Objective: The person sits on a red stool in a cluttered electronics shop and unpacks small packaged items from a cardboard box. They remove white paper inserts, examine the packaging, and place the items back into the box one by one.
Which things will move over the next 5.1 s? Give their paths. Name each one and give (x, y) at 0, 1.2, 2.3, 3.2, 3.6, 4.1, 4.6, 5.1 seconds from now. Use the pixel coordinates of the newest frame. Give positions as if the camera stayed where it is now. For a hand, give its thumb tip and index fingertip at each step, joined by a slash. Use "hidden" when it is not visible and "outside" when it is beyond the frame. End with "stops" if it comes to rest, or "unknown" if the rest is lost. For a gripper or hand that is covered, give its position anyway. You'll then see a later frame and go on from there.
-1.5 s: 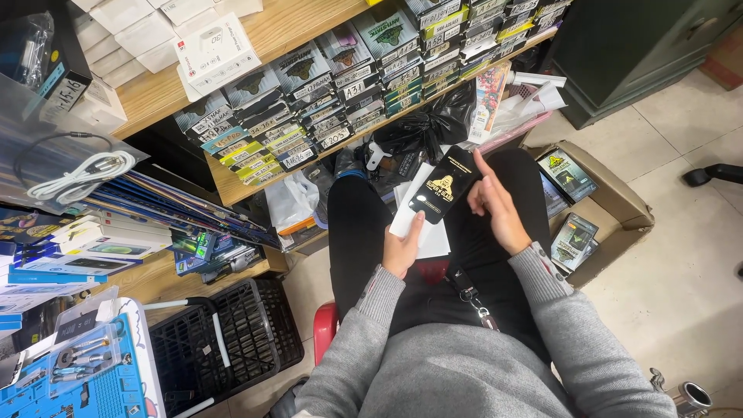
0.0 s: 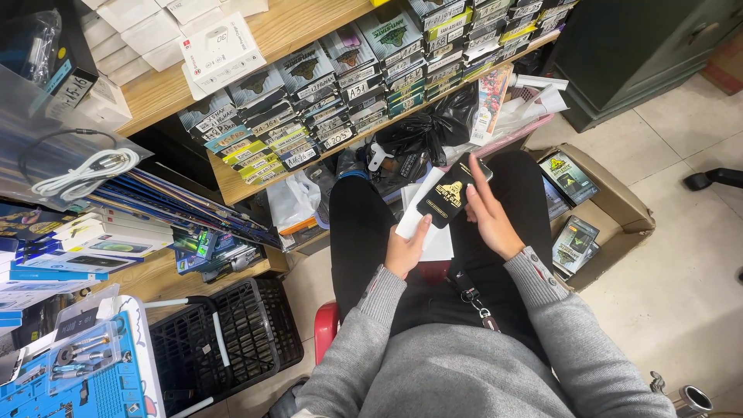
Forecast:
black screen protector with gold logo: (454, 190) (450, 183) (479, 175) (487, 172) (477, 176) (465, 188) (456, 201) (441, 222)
white paper sleeve: (418, 206) (414, 198) (434, 234) stops
stack of white paper sleeves: (433, 237) (431, 232) (408, 201) (421, 200) (420, 201) (422, 203) (423, 204) (413, 202)
right hand: (469, 186)/(468, 156) (457, 197)/(460, 191) (479, 180)/(479, 185) (490, 179)/(486, 176) (480, 183)/(475, 174) (459, 189)/(456, 189) (473, 191)/(475, 164) (454, 216)/(450, 186)

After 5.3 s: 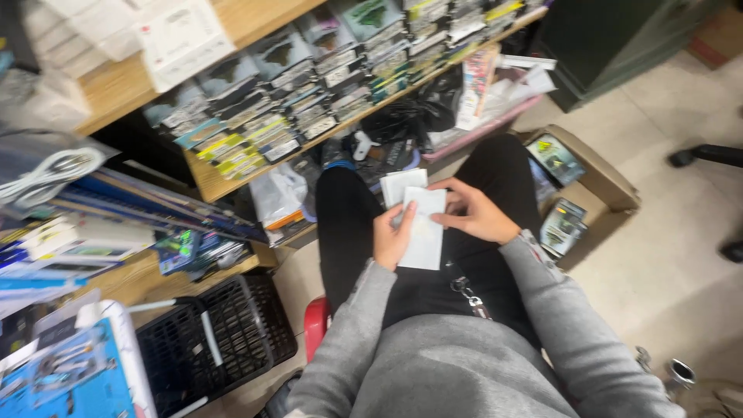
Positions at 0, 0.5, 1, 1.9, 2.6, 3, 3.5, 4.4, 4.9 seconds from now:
white paper sleeve: (423, 228) (432, 201) (597, 210) (563, 233) (564, 239) (565, 247) stops
stack of white paper sleeves: (398, 187) (401, 191) (425, 204) (428, 202) (421, 207) (411, 212) (415, 223) (415, 207) (422, 228)
white paper sleeve: hidden hidden hidden hidden hidden (437, 214) (429, 201) (438, 216) (417, 197)
left hand: (416, 205)/(420, 206) (418, 207)/(420, 203) (412, 196)/(436, 202) (416, 193)/(439, 201) (427, 214)/(429, 201) (439, 223)/(427, 197) (438, 218)/(430, 212) (437, 216)/(428, 238) (423, 205)/(424, 228)
right hand: (434, 220)/(427, 189) (438, 212)/(441, 190) (595, 214)/(602, 213) (557, 244)/(576, 242) (561, 131)/(554, 128) (448, 181)/(447, 172) (456, 172)/(451, 171) (472, 160)/(468, 164) (480, 154)/(477, 166)

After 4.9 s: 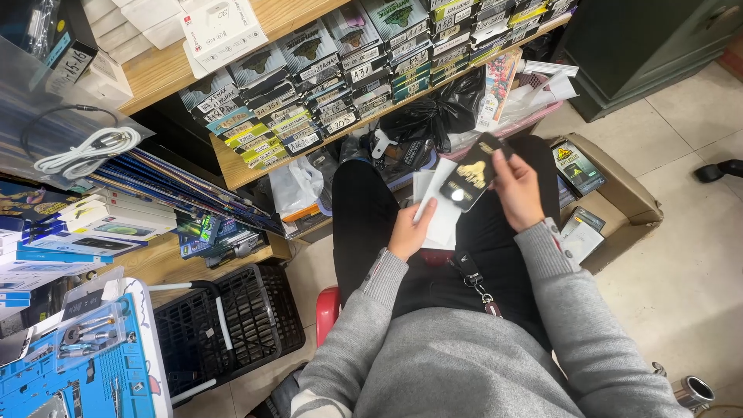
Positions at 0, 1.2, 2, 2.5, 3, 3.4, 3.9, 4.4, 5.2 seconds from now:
white paper sleeve: (433, 190) (405, 187) (426, 193) (420, 188) (416, 186) (424, 189) (424, 191) (421, 189) (432, 194)
black screen protector with gold logo: (475, 173) (428, 166) (454, 177) (447, 172) (443, 170) (453, 174) (452, 175) (449, 172) (462, 182)
left hand: (438, 198)/(438, 221) (420, 190)/(426, 204) (442, 201)/(441, 218) (433, 199)/(434, 216) (428, 198)/(430, 214) (440, 201)/(439, 218) (439, 200)/(438, 220) (433, 200)/(433, 218) (448, 203)/(443, 224)
right hand: (497, 150)/(494, 163) (437, 208)/(421, 196) (493, 156)/(474, 145) (453, 184)/(439, 164) (444, 198)/(434, 211) (484, 158)/(462, 159) (464, 173)/(456, 149) (446, 189)/(446, 216) (480, 161)/(473, 138)

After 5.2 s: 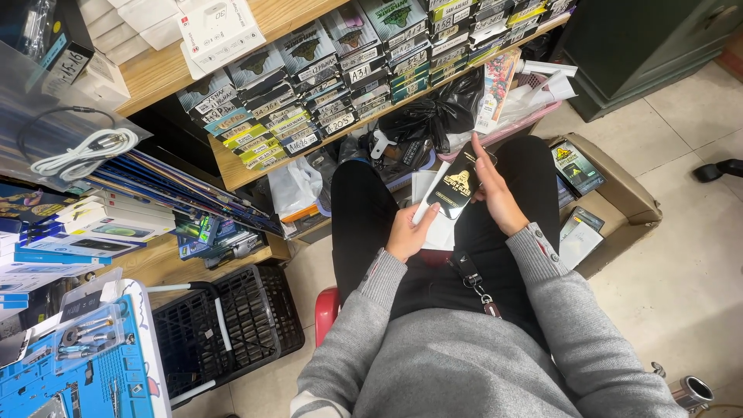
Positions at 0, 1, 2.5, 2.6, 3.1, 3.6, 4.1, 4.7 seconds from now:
white paper sleeve: (431, 193) (425, 191) (409, 184) (410, 184) (419, 187) (419, 188) (408, 185) (415, 186)
black screen protector with gold logo: (461, 181) (454, 175) (434, 165) (434, 166) (447, 170) (447, 170) (431, 165) (441, 168)
left hand: (447, 202)/(442, 223) (441, 199)/(439, 218) (425, 191)/(430, 205) (426, 191)/(431, 206) (433, 197)/(435, 212) (433, 197)/(435, 213) (423, 191)/(428, 205) (431, 194)/(433, 209)
right hand: (479, 160)/(472, 137) (486, 156)/(461, 154) (449, 184)/(447, 212) (457, 179)/(439, 196) (497, 154)/(471, 148) (483, 162)/(467, 144) (444, 186)/(439, 209) (472, 165)/(448, 174)

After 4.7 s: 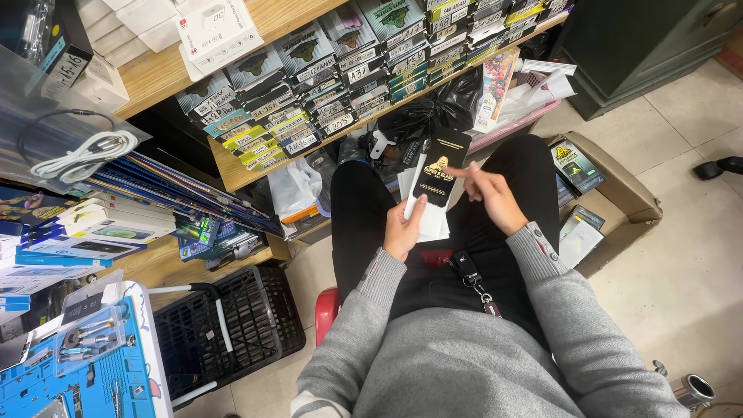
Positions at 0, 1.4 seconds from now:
right hand: (470, 165)/(447, 175) (450, 177)/(453, 212)

